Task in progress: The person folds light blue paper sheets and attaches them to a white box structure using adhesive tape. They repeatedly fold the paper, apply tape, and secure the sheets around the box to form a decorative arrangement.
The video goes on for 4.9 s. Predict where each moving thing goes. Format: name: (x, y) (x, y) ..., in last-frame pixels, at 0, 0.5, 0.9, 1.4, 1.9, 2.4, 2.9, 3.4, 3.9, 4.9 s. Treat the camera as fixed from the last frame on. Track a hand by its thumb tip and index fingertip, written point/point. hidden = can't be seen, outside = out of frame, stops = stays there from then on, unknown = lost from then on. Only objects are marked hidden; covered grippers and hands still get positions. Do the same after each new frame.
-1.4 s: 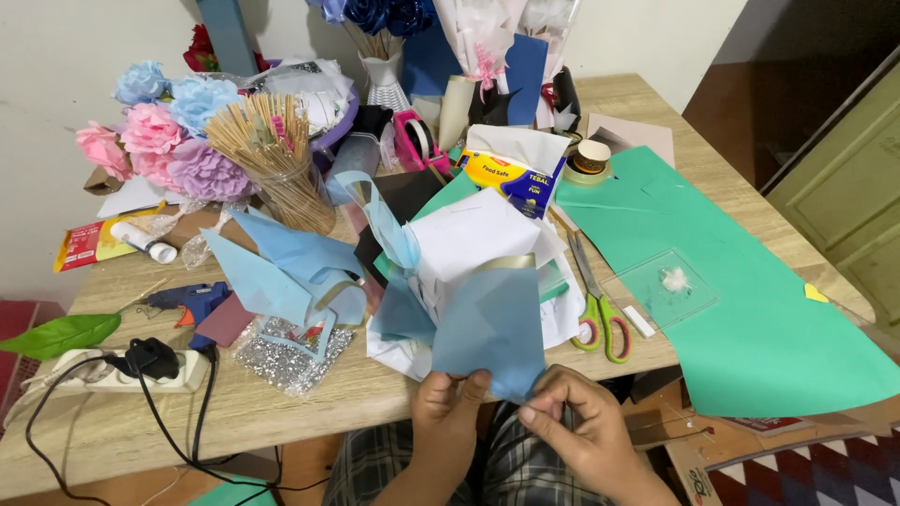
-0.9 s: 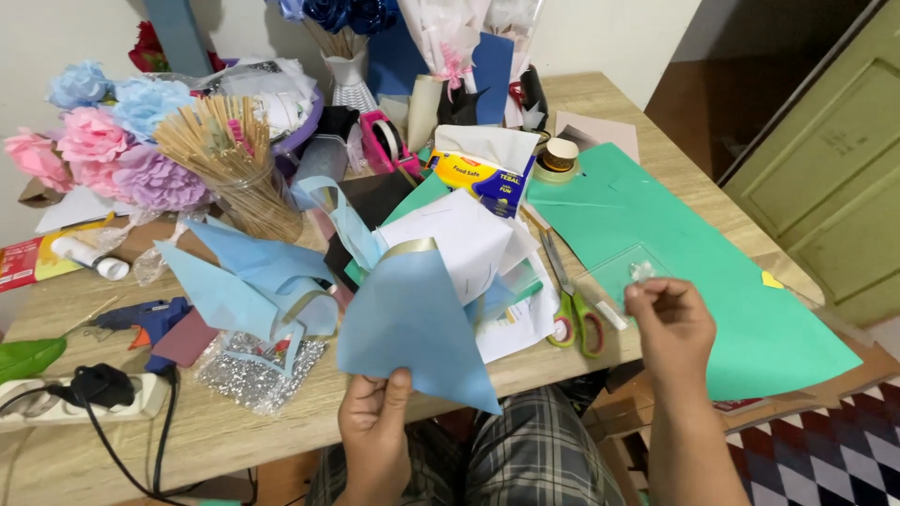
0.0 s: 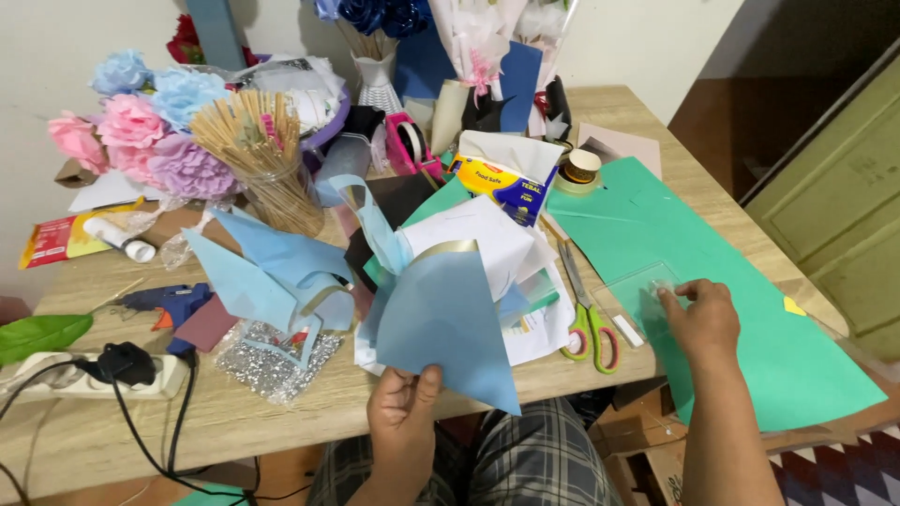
light blue paper sheet with gold edge: (444, 323) (450, 327) (479, 326) (507, 343) (547, 359) (548, 372) (555, 371) (552, 365) (541, 366) (575, 371)
left hand: (433, 370)/(437, 359) (474, 387)/(473, 391) (467, 389)/(419, 353) (484, 382)/(470, 384) (513, 398)/(500, 351) (516, 404)/(502, 348) (517, 405)/(502, 349) (519, 396)/(483, 423) (507, 389)/(477, 419) (520, 403)/(513, 423)
right hand: (661, 292)/(676, 298) (504, 404)/(507, 372) (550, 376)/(559, 344) (556, 391)/(593, 350) (540, 398)/(556, 367) (532, 409)/(533, 371) (523, 429)/(523, 367) (516, 429)/(512, 371) (508, 429)/(503, 391) (528, 450)/(539, 416)

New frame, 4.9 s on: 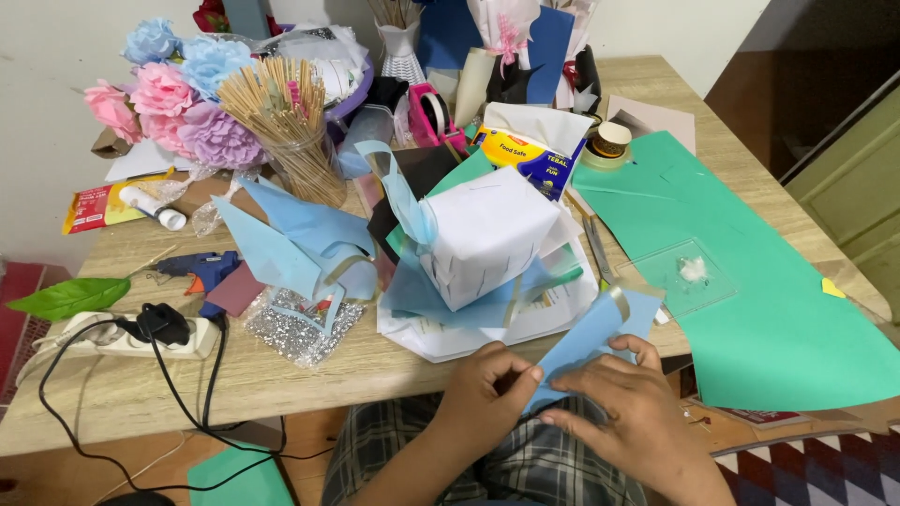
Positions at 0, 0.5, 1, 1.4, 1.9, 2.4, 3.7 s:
light blue paper sheet with gold edge: (595, 342) (619, 333) (605, 329) (596, 330) (589, 325) (577, 318) (539, 377)
left hand: (538, 372)/(530, 391) (541, 373)/(541, 385) (527, 369)/(530, 387) (527, 366)/(525, 384) (530, 367)/(528, 383) (527, 363)/(526, 380) (540, 390)/(546, 388)
right hand: (544, 417)/(556, 385) (540, 391)/(545, 387) (533, 395)/(531, 391) (534, 400)/(537, 407) (535, 406)/(541, 396) (528, 392)/(537, 400) (565, 400)/(567, 386)

